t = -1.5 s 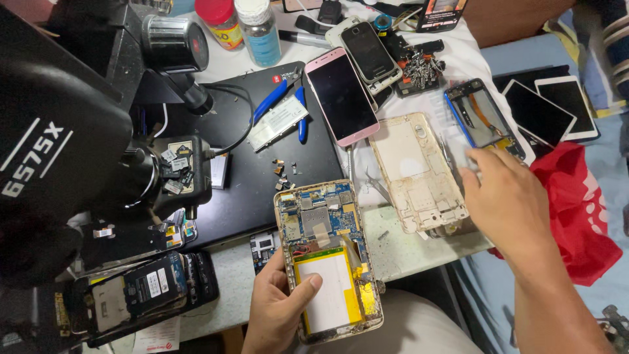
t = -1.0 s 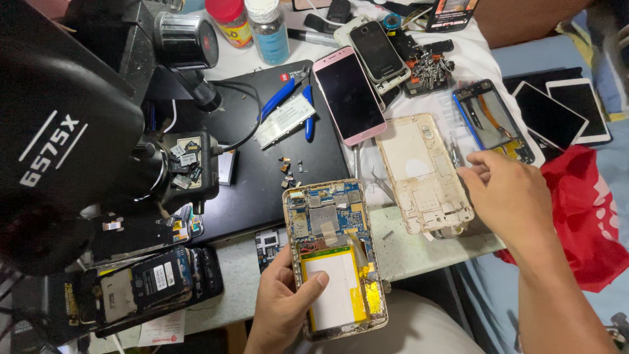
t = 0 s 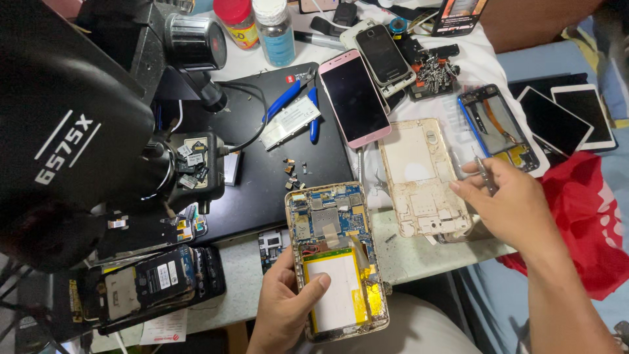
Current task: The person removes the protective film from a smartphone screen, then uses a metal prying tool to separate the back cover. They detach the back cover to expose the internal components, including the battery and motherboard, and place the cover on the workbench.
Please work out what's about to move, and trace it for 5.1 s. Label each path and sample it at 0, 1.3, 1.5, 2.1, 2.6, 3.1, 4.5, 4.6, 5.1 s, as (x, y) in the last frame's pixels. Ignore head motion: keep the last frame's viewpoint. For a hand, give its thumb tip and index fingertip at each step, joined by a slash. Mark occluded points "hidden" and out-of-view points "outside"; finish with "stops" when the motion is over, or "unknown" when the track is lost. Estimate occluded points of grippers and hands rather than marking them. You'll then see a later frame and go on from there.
small metal screwdriver with red cap: (486, 177) (495, 184) (420, 211) (403, 197) (379, 202) (363, 197) (343, 195) (348, 192) (378, 184)
left hand: (328, 279)/(326, 243) (336, 281)/(335, 245) (338, 275)/(340, 246) (333, 274)/(336, 245) (331, 273)/(334, 245) (331, 275)/(332, 243) (329, 278)/(291, 225) stops
right hand: (459, 188)/(468, 174) (484, 192)/(472, 168) (419, 222)/(414, 202) (402, 205)/(399, 182) (386, 211)/(384, 191) (377, 208)/(379, 192) (355, 206)/(340, 185) (358, 203)/(343, 175) (388, 193)/(380, 173)

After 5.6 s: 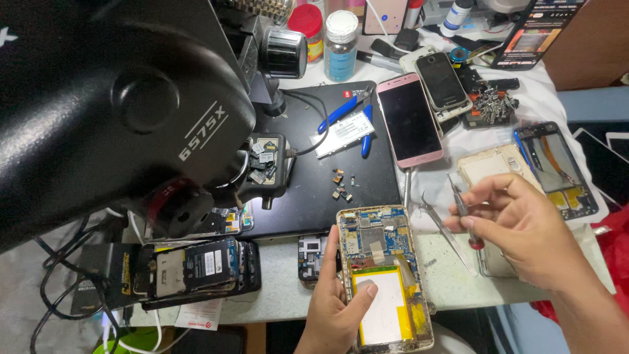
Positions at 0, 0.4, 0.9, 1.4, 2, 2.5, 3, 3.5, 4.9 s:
small metal screwdriver with red cap: (465, 213) (486, 227) (554, 108) (482, 176) (411, 212) hidden hidden hidden hidden
right hand: (468, 217)/(471, 191) (471, 191)/(456, 184) (525, 101)/(530, 93) (503, 156)/(479, 148) (424, 229)/(416, 205) (391, 250)/(380, 229) (374, 241)/(369, 230) (363, 237)/(359, 227) (336, 221)/(347, 209)

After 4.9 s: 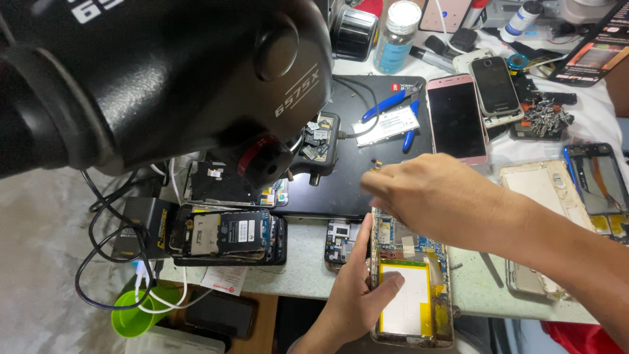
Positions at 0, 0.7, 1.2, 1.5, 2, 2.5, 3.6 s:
small metal screwdriver with red cap: hidden hidden (450, 202) (477, 217) (497, 229) hidden (494, 270)
right hand: (378, 208)/(390, 198) (392, 217)/(385, 203) (447, 213)/(439, 201) (497, 224)/(501, 221) (501, 207)/(480, 199) (574, 156)/(557, 161) (489, 276)/(475, 252)

